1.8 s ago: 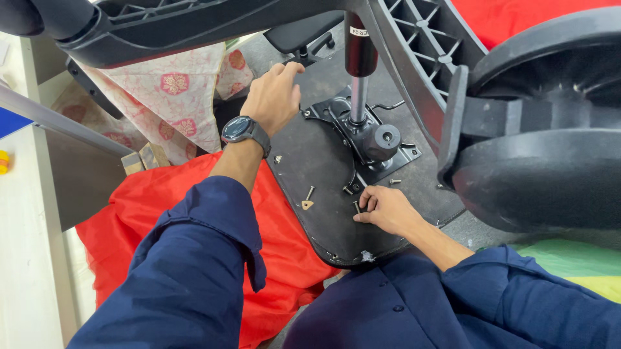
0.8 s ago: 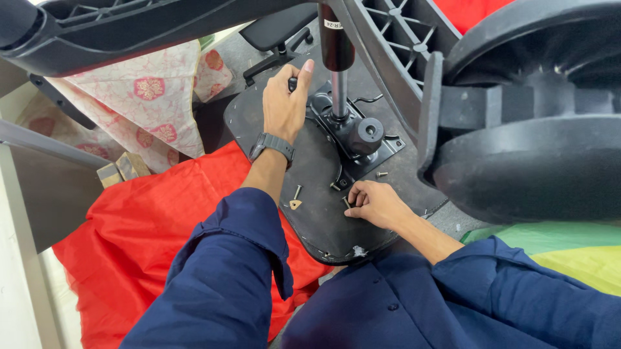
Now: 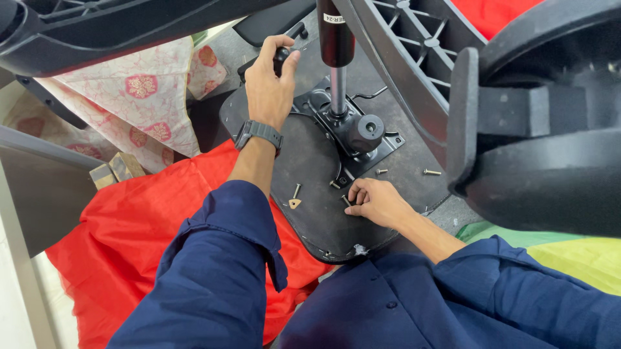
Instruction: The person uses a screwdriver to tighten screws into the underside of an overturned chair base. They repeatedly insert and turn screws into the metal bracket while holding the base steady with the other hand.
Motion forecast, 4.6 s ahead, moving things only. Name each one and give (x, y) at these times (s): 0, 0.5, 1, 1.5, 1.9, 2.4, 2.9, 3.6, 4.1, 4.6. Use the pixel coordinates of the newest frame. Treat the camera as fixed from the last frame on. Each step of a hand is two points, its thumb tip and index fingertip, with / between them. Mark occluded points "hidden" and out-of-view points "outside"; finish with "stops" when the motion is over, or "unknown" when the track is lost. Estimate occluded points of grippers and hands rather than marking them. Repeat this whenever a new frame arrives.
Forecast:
black-handled screwdriver: (281, 62) (266, 89) (267, 98) (268, 106) (270, 103) (257, 74) (268, 71) (278, 87) (273, 88) (267, 108)
left hand: (296, 55)/(288, 47) (245, 45)/(258, 79) (244, 64)/(248, 74) (258, 92)/(253, 104) (259, 97)/(253, 84) (260, 45)/(266, 69) (279, 51)/(265, 53) (262, 40)/(270, 81) (270, 49)/(275, 87) (257, 74)/(261, 102)
right hand: (349, 213)/(355, 201) (350, 215)/(356, 204) (349, 216)/(356, 205) (349, 216)/(356, 205) (348, 216)/(355, 205) (348, 216)/(355, 205) (348, 215)/(355, 205) (349, 215)/(356, 204) (349, 217)/(358, 206) (335, 192)/(338, 169)

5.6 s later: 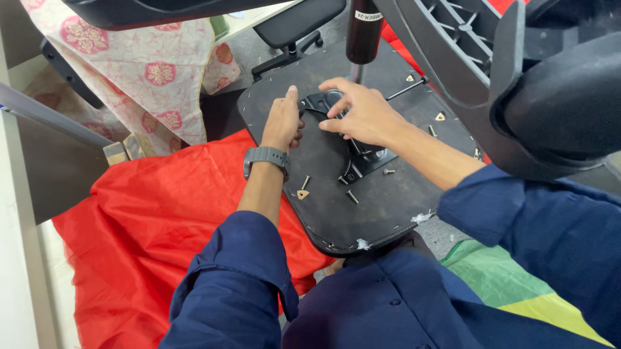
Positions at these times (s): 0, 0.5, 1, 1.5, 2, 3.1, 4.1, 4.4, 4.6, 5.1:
black-handled screwdriver: (301, 109) (308, 103) (308, 84) (300, 79) (301, 76) (299, 80) (299, 72) (295, 70) (295, 70) (295, 78)
black office chair: (361, 133) (361, 133) (358, 133) (355, 129) (357, 130) (345, 123) stops
left hand: (290, 85)/(298, 108) (274, 81)/(306, 99) (298, 175)/(277, 184) (301, 176)/(275, 185) (328, 185)/(271, 146) (327, 186)/(272, 148) (312, 175)/(296, 167) (313, 184)/(299, 185) (309, 173)/(300, 180) (316, 186)/(310, 187)
right hand: (328, 129)/(327, 93) (311, 114)/(300, 95) (313, 91)/(310, 74) (309, 82)/(302, 66) (298, 85)/(297, 62) (291, 71)/(306, 64) (304, 78)/(293, 65) (302, 77)/(290, 66) (303, 79)/(288, 70) (302, 87)/(291, 80)

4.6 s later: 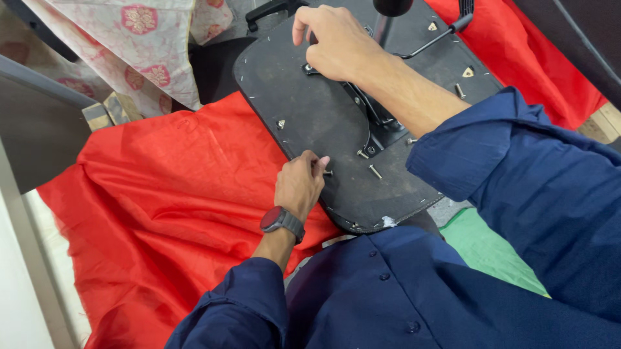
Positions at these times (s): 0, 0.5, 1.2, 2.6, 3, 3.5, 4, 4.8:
silver screw: (327, 173) (333, 171) (359, 185) stops
left hand: (327, 159)/(316, 165) (334, 172)/(327, 173) (344, 166)/(334, 170) (352, 170)/(333, 183) stops
right hand: (322, 52)/(304, 40) (321, 61)/(308, 52) (306, 60)/(321, 54) (296, 50)/(313, 30) (281, 66)/(290, 52) (306, 51)/(314, 22) (309, 41)/(322, 31) (307, 44)/(333, 35)

